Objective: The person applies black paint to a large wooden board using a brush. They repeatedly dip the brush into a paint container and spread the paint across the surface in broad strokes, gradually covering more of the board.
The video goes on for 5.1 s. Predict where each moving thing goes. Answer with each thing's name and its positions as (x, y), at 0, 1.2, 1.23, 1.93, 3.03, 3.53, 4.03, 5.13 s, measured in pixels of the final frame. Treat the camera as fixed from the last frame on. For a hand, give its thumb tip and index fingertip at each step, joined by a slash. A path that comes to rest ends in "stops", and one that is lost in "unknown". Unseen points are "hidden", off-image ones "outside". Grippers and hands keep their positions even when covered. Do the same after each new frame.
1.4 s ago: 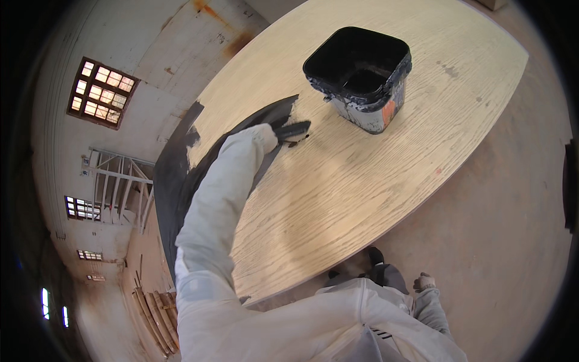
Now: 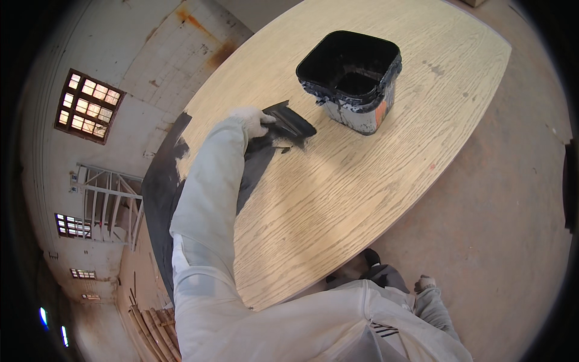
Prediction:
wide black paint brush: (288, 122) (272, 151) (276, 151) (280, 165) (287, 168) (287, 157) (197, 274) (249, 267)
left hand: (262, 135)/(272, 124) (243, 158)/(251, 148) (245, 158)/(252, 147) (253, 172)/(261, 159) (262, 185)/(266, 171) (275, 165)/(274, 165) (204, 270)/(204, 269) (271, 286)/(258, 276)
right hand: (418, 278)/(418, 273) (418, 275)/(415, 276) (418, 275)/(415, 276) (417, 268)/(415, 262) (413, 277)/(415, 278) (415, 269)/(418, 266) (407, 243)/(406, 244) (402, 245)/(402, 244)

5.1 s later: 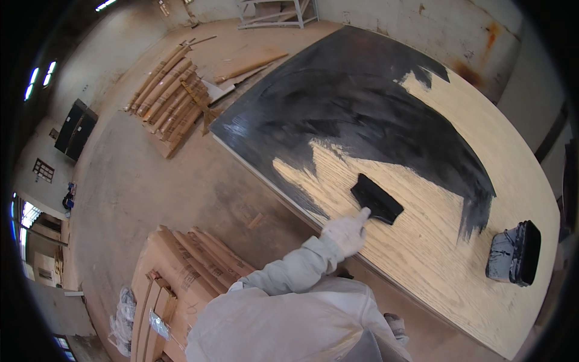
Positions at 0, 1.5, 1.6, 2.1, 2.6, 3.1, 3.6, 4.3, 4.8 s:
wide black paint brush: (376, 199) (549, 254) (542, 253) (541, 252) (540, 251) (540, 251) (554, 250) (444, 262) (350, 172)
black square paint bucket: (514, 254) (514, 254) (513, 255) (513, 246) (523, 246) (527, 249) (530, 255) stops
left hand: (365, 231)/(365, 209) (485, 281)/(483, 253) (490, 279)/(489, 252) (495, 271)/(493, 248) (506, 272)/(505, 245) (500, 285)/(504, 265) (431, 291)/(435, 279) (303, 241)/(308, 231) (297, 257)/(301, 251)
right hand: (386, 315)/(385, 314) (536, 288)/(544, 268) (535, 284)/(540, 263) (530, 260)/(524, 249) (541, 261)/(537, 249) (545, 266)/(545, 252) unknown

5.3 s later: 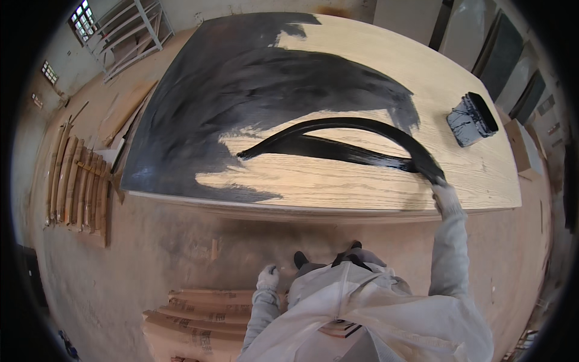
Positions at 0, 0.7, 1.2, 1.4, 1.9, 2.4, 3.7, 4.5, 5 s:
wide black paint brush: (429, 170) (244, 175) (412, 196) (448, 182) (428, 134) (434, 203) (350, 132) (380, 173) (351, 184)
left hand: (275, 268)/(275, 265) (280, 271)/(279, 268) (289, 273)/(288, 272) (296, 266)/(294, 265) (320, 274)/(317, 272) (305, 278)/(303, 277) (281, 270)/(283, 270) (341, 240)/(340, 242) (312, 244)/(312, 244)
right hand: (430, 185)/(432, 174) (251, 201)/(257, 184) (418, 220)/(420, 205) (452, 199)/(453, 188) (437, 151)/(432, 139) (442, 230)/(441, 212) (379, 161)/(372, 150) (371, 211)/(376, 202) (360, 207)/(359, 200)

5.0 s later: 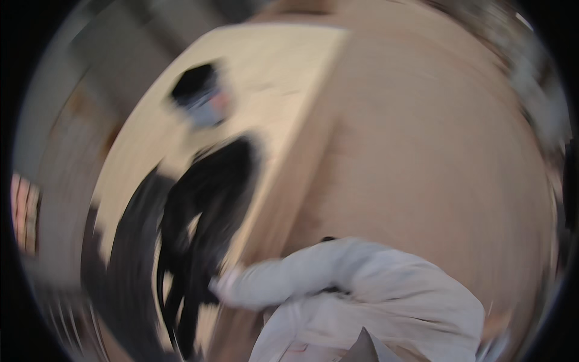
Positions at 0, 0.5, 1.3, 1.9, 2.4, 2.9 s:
wide black paint brush: (204, 290) (186, 276) (200, 273) hidden hidden hidden
left hand: (277, 300)/(278, 298) (331, 291)/(327, 292) (387, 236)/(386, 236) (415, 185)/(413, 186) (423, 170)/(420, 171) (462, 174)/(460, 175)
right hand: (227, 288)/(225, 282) (187, 259)/(184, 263) (191, 249)/(187, 264) (230, 229)/(216, 243) (284, 280)/(269, 288) (493, 228)/(496, 235)

